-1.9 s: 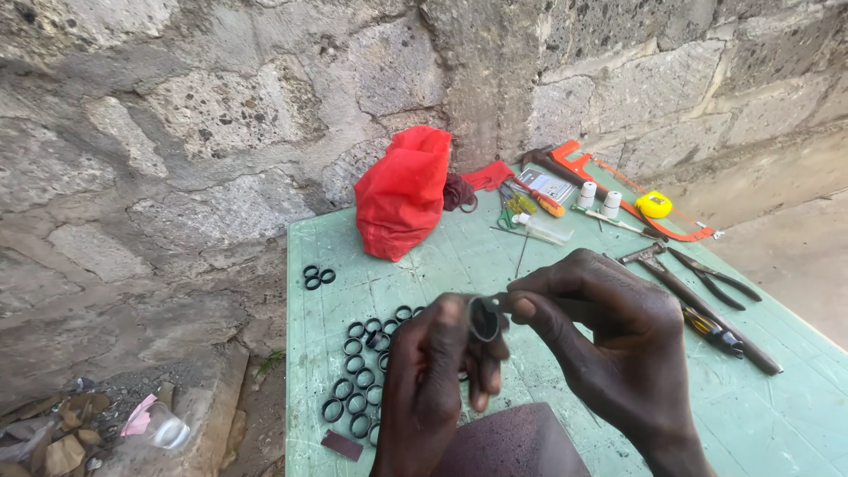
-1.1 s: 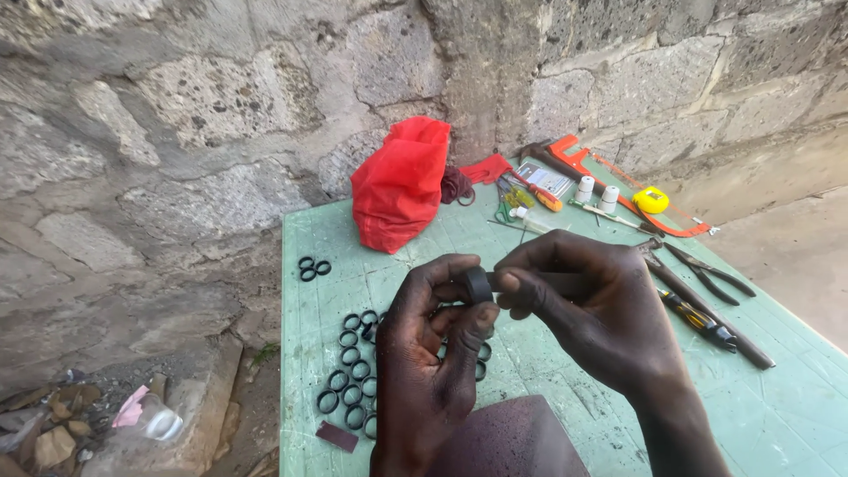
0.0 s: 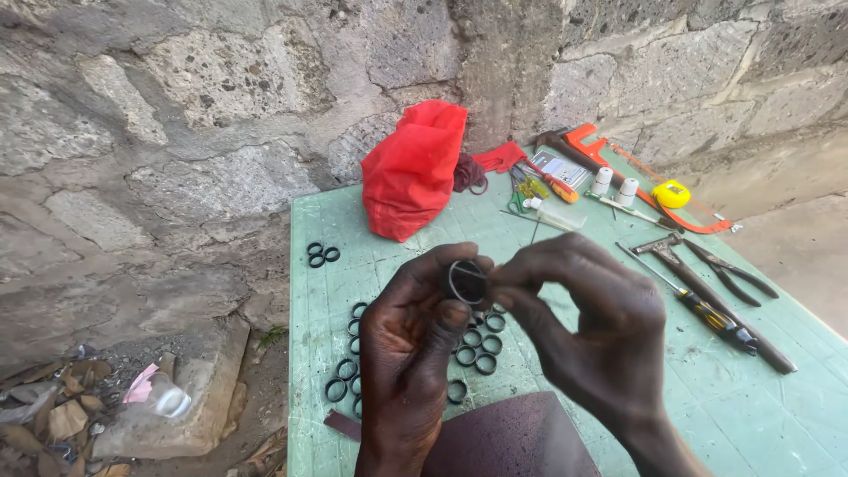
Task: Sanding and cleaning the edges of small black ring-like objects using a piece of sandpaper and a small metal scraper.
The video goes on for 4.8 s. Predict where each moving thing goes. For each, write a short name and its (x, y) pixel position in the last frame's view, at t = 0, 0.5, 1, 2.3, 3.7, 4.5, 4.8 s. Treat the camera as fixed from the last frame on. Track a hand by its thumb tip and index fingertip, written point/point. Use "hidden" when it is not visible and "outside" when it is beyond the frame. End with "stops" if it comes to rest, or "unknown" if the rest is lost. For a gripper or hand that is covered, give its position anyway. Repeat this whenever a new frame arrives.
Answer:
small black ring: (468, 281) (453, 277) (455, 271) (465, 281) (481, 294) (496, 315) (471, 293)
small metal scraper blade: (482, 277) (465, 288) (487, 264) (526, 262) (514, 284) (503, 273) (533, 274)
left hand: (477, 299)/(475, 253) (463, 292)/(449, 248) (463, 291)/(445, 248) (480, 304)/(461, 259) (478, 301)/(483, 273) (459, 291)/(503, 306) (456, 291)/(476, 265)
right hand: (498, 288)/(506, 272) (481, 303)/(485, 285) (499, 282)/(503, 268) (538, 285)/(536, 269) (521, 290)/(522, 285) (526, 275)/(531, 265) (558, 282)/(559, 274)

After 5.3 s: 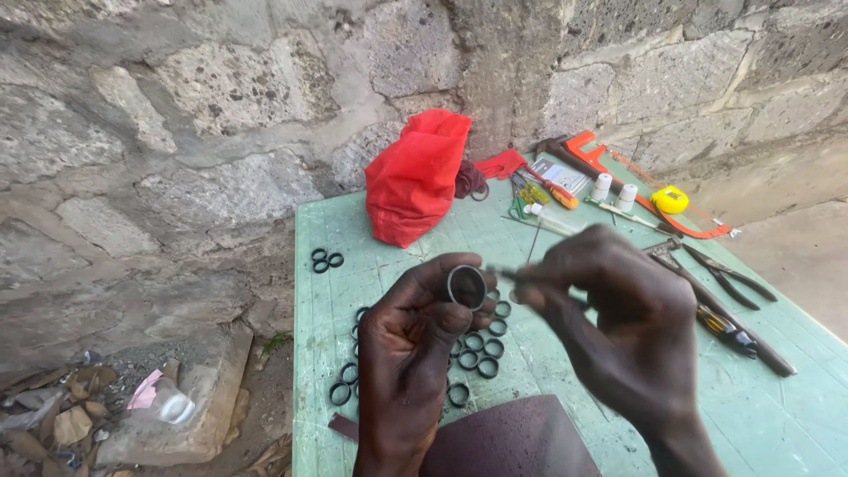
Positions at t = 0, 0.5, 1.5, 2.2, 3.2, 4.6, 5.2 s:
small black ring: (465, 286) (462, 286) (473, 309) (471, 300) (478, 303) stops
small metal scraper blade: (510, 276) (493, 277) (509, 307) (507, 292) (505, 308) stops
left hand: (469, 306)/(475, 268) (471, 306)/(466, 262) (481, 317)/(477, 282) (474, 310)/(476, 277) (480, 315)/(478, 270) (480, 310)/(489, 281) (475, 305)/(492, 268)
right hand: (517, 299)/(523, 287) (505, 298)/(512, 291) (532, 302)/(517, 327) (517, 297)/(517, 291) (510, 310)/(517, 327) (519, 305)/(523, 313) (521, 311)/(523, 327)

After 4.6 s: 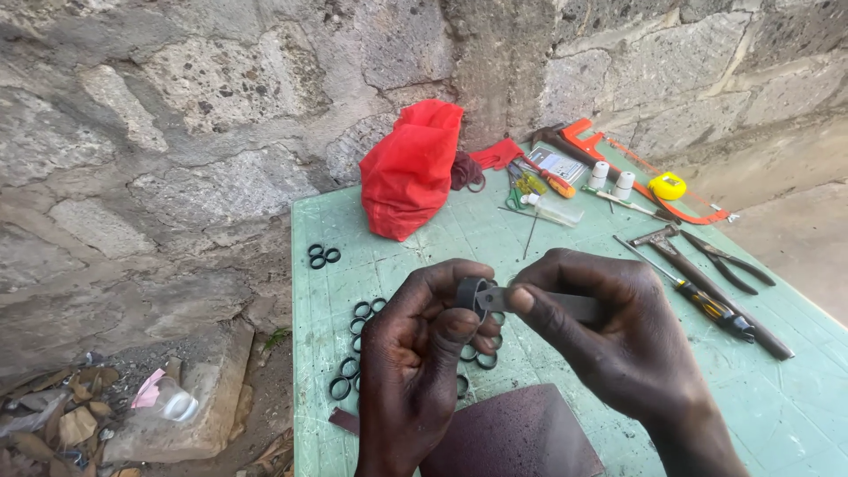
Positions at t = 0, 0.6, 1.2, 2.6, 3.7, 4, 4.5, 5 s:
small black ring: (473, 298) (474, 302) (483, 314) (482, 308) (483, 312) (472, 299) (478, 297) (456, 296)
small metal scraper blade: (506, 299) (503, 304) (506, 279) (496, 299) (552, 259) (524, 267) (507, 243) (512, 236)
left hand: (474, 306)/(484, 276) (468, 300)/(484, 262) (450, 287)/(502, 293) (455, 299)/(500, 308) (473, 313)/(502, 292) (475, 319)/(470, 269) (480, 315)/(461, 259) (463, 308)/(447, 259)
right hand: (515, 299)/(519, 306) (516, 305)/(520, 321) (521, 285)/(527, 285) (512, 309)/(512, 303) (562, 270)/(561, 267) (532, 298)/(528, 280) (516, 275)/(524, 264) (520, 265)/(540, 270)

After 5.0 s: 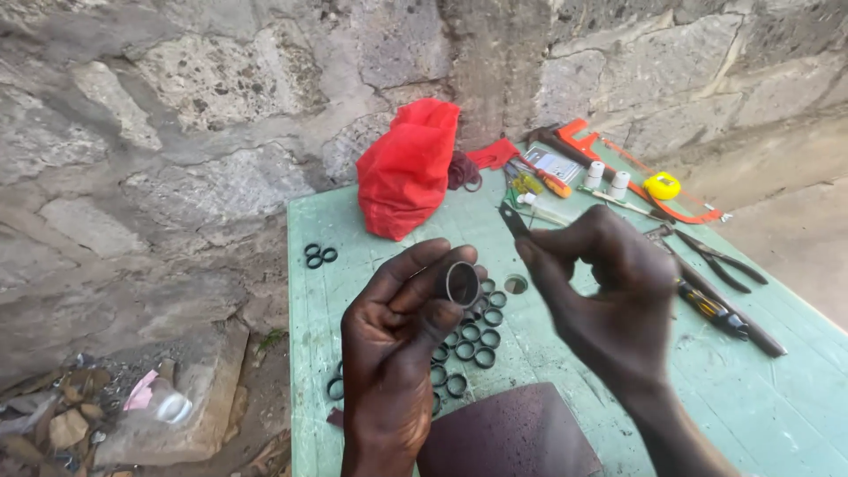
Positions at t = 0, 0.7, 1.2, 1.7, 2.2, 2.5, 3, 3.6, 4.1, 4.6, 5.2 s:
small black ring: (458, 284) (453, 274) (474, 300) (483, 295) (485, 298) (479, 296) (463, 289) (473, 300) (478, 300) (475, 291) (473, 299)
small metal scraper blade: (515, 224) (516, 281) (497, 308) (501, 292) (503, 299) (497, 298) stops
left hand: (465, 295)/(450, 247) (480, 298)/(453, 236) (499, 326)/(479, 265) (507, 315)/(487, 262) (518, 324)/(486, 258) (498, 304)/(483, 276) (466, 291)/(475, 279) (491, 318)/(481, 275) (460, 297)/(480, 287) (483, 302)/(481, 272) (473, 300)/(483, 264)
right hand: (523, 254)/(542, 258) (534, 291)/(526, 292) (515, 306)/(511, 325) (509, 292)/(509, 308) (515, 301)/(511, 312) (506, 297)/(506, 305) (497, 303)/(498, 312) (513, 301)/(511, 317) (503, 300)/(507, 305) (502, 298)/(502, 311) (501, 300)/(500, 321)

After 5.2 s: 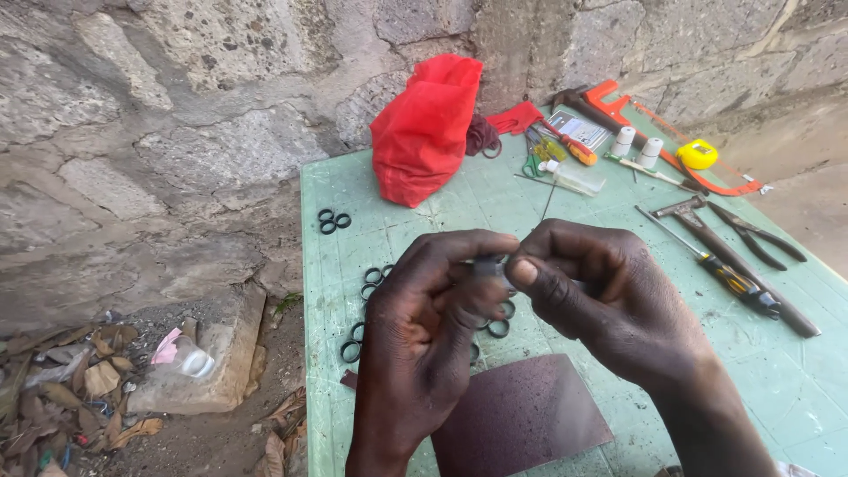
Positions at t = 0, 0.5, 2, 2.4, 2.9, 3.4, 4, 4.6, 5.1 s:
small black ring: (488, 272) (486, 272) (495, 283) (492, 273) (498, 282) (481, 269) (480, 260) (472, 262) (549, 291)
small metal scraper blade: (507, 270) (509, 283) (502, 273) (512, 281) (509, 273) (553, 194) (511, 199) (511, 262) (639, 288)
left hand: (488, 272)/(499, 233) (493, 282)/(499, 251) (459, 255)/(503, 264) (513, 292)/(502, 248) (483, 273)/(514, 280) (477, 295)/(493, 250) (498, 297)/(484, 245) (490, 296)/(476, 235) (564, 313)/(555, 219)
right hand: (518, 272)/(517, 294) (539, 271)/(535, 294) (532, 265)/(527, 276) (537, 276)/(529, 295) (529, 280)/(536, 281) (597, 216)/(586, 200) (529, 244)/(541, 237) (531, 256)/(539, 246) (653, 296)/(662, 293)

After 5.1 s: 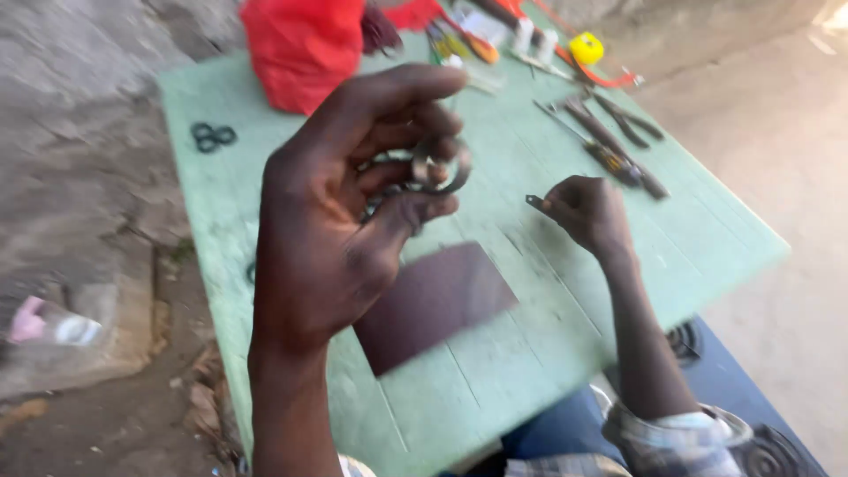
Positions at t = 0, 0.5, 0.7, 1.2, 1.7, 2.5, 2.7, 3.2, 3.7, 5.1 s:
small black ring: (440, 166) (474, 273) (480, 293) (471, 270) (481, 240) (481, 285) (483, 304) (479, 245) (483, 282) (482, 274)
small metal scraper blade: (538, 203) (556, 206) (563, 207) stops
left hand: (457, 190)/(438, 76) (489, 309)/(471, 248) (472, 322)/(447, 262) (476, 323)/(443, 259) (479, 311)/(443, 253) (481, 312)/(447, 252) (482, 314)/(446, 253) (462, 291)/(449, 255) (457, 295)/(448, 249) (453, 302)/(450, 253)
right hand: (548, 203)/(556, 199) (488, 281)/(492, 262) (489, 303)/(478, 291) (475, 298)/(469, 283) (509, 276)/(493, 260) (498, 270)/(493, 270) (499, 272)/(491, 258) (486, 269)/(479, 251) (481, 285)/(477, 269) (478, 275)/(483, 257)

